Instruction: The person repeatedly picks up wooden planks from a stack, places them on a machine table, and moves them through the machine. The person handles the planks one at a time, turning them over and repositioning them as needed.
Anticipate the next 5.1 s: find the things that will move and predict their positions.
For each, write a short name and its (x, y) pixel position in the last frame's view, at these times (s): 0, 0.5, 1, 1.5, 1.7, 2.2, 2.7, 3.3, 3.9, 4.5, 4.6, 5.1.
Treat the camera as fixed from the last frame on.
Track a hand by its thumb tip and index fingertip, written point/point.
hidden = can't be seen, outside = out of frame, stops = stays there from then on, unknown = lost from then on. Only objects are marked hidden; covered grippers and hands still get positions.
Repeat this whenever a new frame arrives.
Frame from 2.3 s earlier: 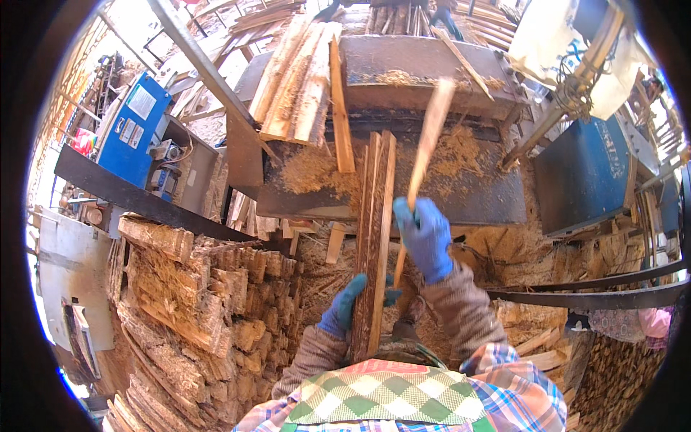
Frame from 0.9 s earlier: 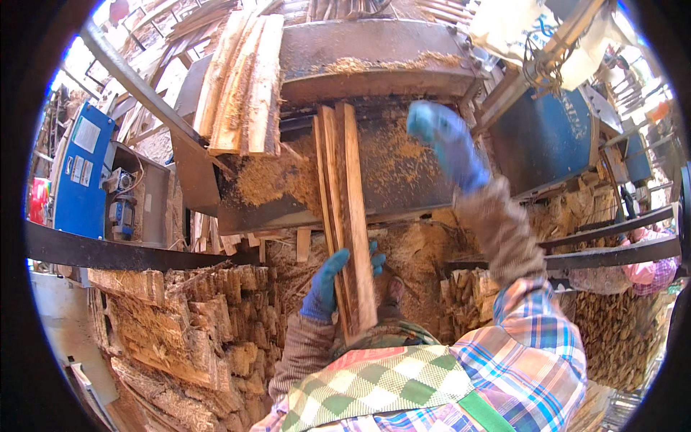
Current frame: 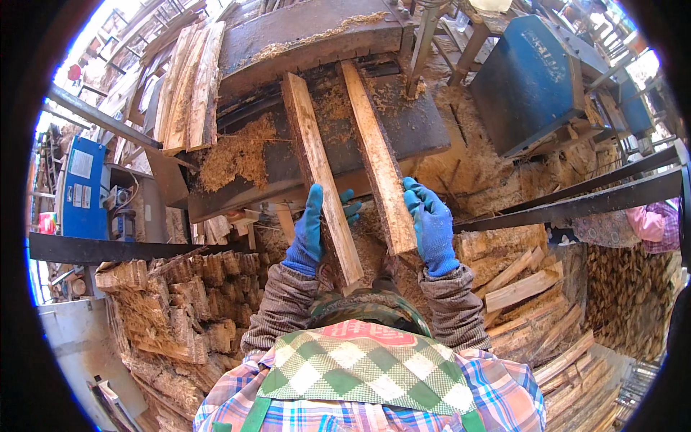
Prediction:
bark-edged wooden plank: (377, 154) (360, 114) (345, 67) hidden hidden hidden hidden hidden hidden hidden hidden hidden
bark-edged wooden plank: (322, 175) (322, 172) (329, 174) (354, 161) (353, 148) (337, 96) hidden hidden hidden hidden hidden hidden
knotted wooden plank: (308, 179) (307, 174) (306, 183) (308, 186) (307, 186) (305, 182) (329, 180) (372, 147) (353, 85) hidden hidden hidden
bundle of narrow planks: (190, 86) (190, 86) (190, 86) (190, 86) (190, 86) (190, 86) (190, 86) (190, 86) (190, 86) (190, 82) (188, 83) (232, 162)
left hand: (314, 189)/(334, 184) (313, 192)/(335, 188) (310, 191)/(331, 188) (296, 190)/(309, 195) (303, 195)/(307, 198) (302, 198)/(306, 201) (326, 192)/(330, 191) (396, 249)/(372, 202) (364, 148)/(343, 125) (235, 276)/(220, 272) (228, 284)/(217, 280) (200, 208)/(248, 177)
right hand: (409, 195)/(407, 183) (395, 127)/(401, 114) (373, 138)/(377, 125) (388, 212)/(389, 190) (387, 188)/(389, 173) (376, 115)/(383, 107) (348, 236)/(358, 208) (393, 189)/(398, 171) (386, 108)/(393, 97) (198, 102)/(188, 117) (190, 97)/(185, 104) (277, 199)/(250, 211)

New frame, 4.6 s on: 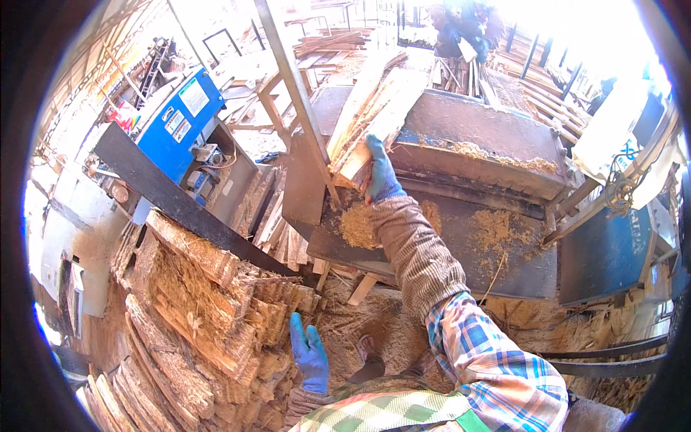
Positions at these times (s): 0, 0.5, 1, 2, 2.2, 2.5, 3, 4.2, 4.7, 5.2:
bundle of narrow planks: (373, 117) (410, 241) (453, 314) (460, 292) (457, 290) (458, 292) (455, 309) (452, 293) (464, 295) (457, 293)
reddish wooden plank: hidden hidden (461, 312) (509, 269) (511, 245) (515, 212) hidden hidden hidden hidden
smooth wooden plank: hidden hidden hidden hidden hidden hidden (487, 302) (519, 214) hidden hidden
rough orange wooden plank: hidden hidden hidden hidden hidden hidden hidden hidden (497, 319) (512, 297)
left hand: (312, 326)/(298, 314) (355, 261)/(407, 255) (420, 308)/(446, 308) (425, 301)/(433, 286) (420, 305)/(427, 289) (417, 302)/(441, 296) (432, 320)/(444, 320) (434, 299)/(435, 292) (449, 307)/(454, 306) (447, 304)/(448, 298)
right hand: (375, 135)/(359, 134) (438, 297)/(392, 286) (446, 370)/(461, 354) (514, 306)/(524, 296) (523, 265)/(530, 257) (530, 238)/(533, 232) (484, 356)/(495, 339) (512, 252)/(522, 245) (476, 357)/(490, 339) (506, 328)/(511, 310)

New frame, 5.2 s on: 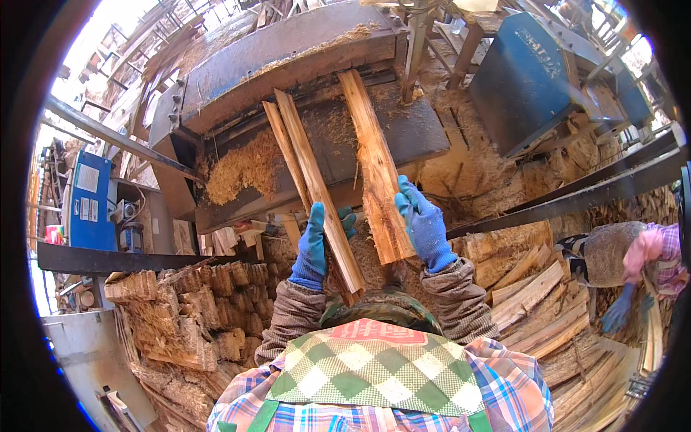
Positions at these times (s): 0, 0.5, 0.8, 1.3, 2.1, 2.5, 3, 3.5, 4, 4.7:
rough orange wooden plank: (377, 167) (387, 151) (375, 123) (351, 77) hidden hidden hidden hidden hidden hidden
dark bark-edged plank: hidden hidden (327, 182) (332, 184) (388, 156) (374, 105) hidden hidden hidden hidden
thin bark-covered slab: hidden hidden (311, 207) (315, 204) (293, 207) (244, 102) hidden hidden hidden hidden
left hand: (314, 209)/(329, 203) (305, 205)/(332, 200) (327, 221)/(336, 213) (321, 211)/(330, 204) (296, 217)/(286, 217) (228, 94)/(225, 82) (275, 205)/(252, 209) outside unknown
right hand: (406, 202)/(402, 181) (416, 188)/(415, 171) (401, 125)/(405, 114) (369, 230)/(375, 205) (416, 198)/(420, 175) (409, 102)/(416, 99) (402, 79)/(406, 74) (275, 262)/(261, 246) outside outside

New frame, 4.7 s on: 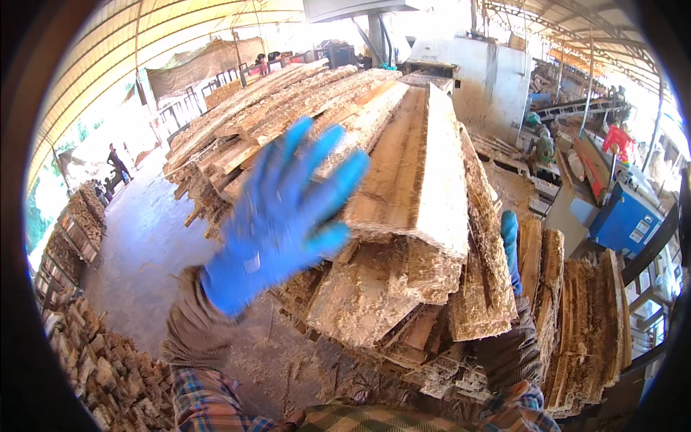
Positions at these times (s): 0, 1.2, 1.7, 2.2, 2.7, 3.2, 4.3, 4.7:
bundle of wide planks: (421, 205) (460, 269) (484, 397) (461, 380) (471, 420) (481, 423) hidden hidden
left hand: (350, 229)/(357, 151) (458, 259)/(385, 221) outside/(417, 376) (377, 377)/(418, 383) (430, 408)/(468, 399) outside/(423, 423) unknown
right hand: (517, 207)/(476, 192) (544, 262)/(515, 246) outside/(511, 411) (484, 423)/(511, 392) (516, 431)/(519, 400) outside unknown

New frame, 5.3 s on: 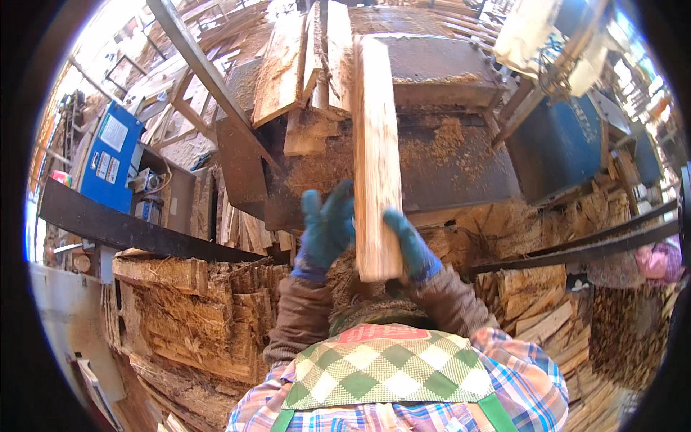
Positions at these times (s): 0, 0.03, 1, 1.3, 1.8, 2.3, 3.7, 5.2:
wide wooden plank: (377, 157) (380, 171) (464, 225) (465, 227) (455, 194) (444, 141) hidden hidden
wide knotted plank: hidden hidden (393, 238) (377, 237) (376, 233) (373, 233) (403, 230) (386, 187)
left hand: (305, 194)/(355, 182) (322, 195)/(370, 187) (379, 221)/(379, 224) (368, 223)/(366, 225) (369, 227)/(363, 227) (366, 235)/(365, 237) (410, 364)/(383, 308) (394, 244)/(366, 207)
right hand: (390, 206)/(361, 210) (392, 226)/(365, 229) (486, 283)/(493, 261) (489, 279)/(491, 258) (482, 235)/(483, 223) (480, 160)/(485, 154) (432, 307)/(435, 291) (411, 195)/(411, 176)

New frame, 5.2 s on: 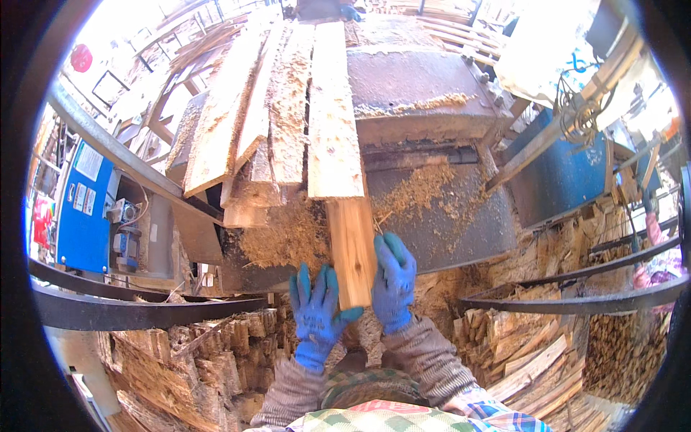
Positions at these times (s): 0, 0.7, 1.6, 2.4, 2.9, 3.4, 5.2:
long bark-edged plank: (334, 111) (336, 110) (404, 298) (435, 296) (440, 297) (444, 288) hidden
sawdust-covered plank: (289, 106) (289, 106) (289, 106) (289, 106) (289, 106) (289, 106) (333, 257)
left hand: (363, 311)/(330, 270) (347, 256)/(328, 232) (407, 339)/(385, 317) (437, 399)/(418, 351) (440, 404)/(421, 353) (442, 393)/(427, 344) (283, 342)/(318, 321)
right hand: (381, 259)/(380, 239) (349, 155)/(344, 153) (422, 360)/(433, 337) (454, 348)/(462, 323) (456, 346)/(464, 324) (459, 336)/(467, 313) (364, 263)/(355, 237)

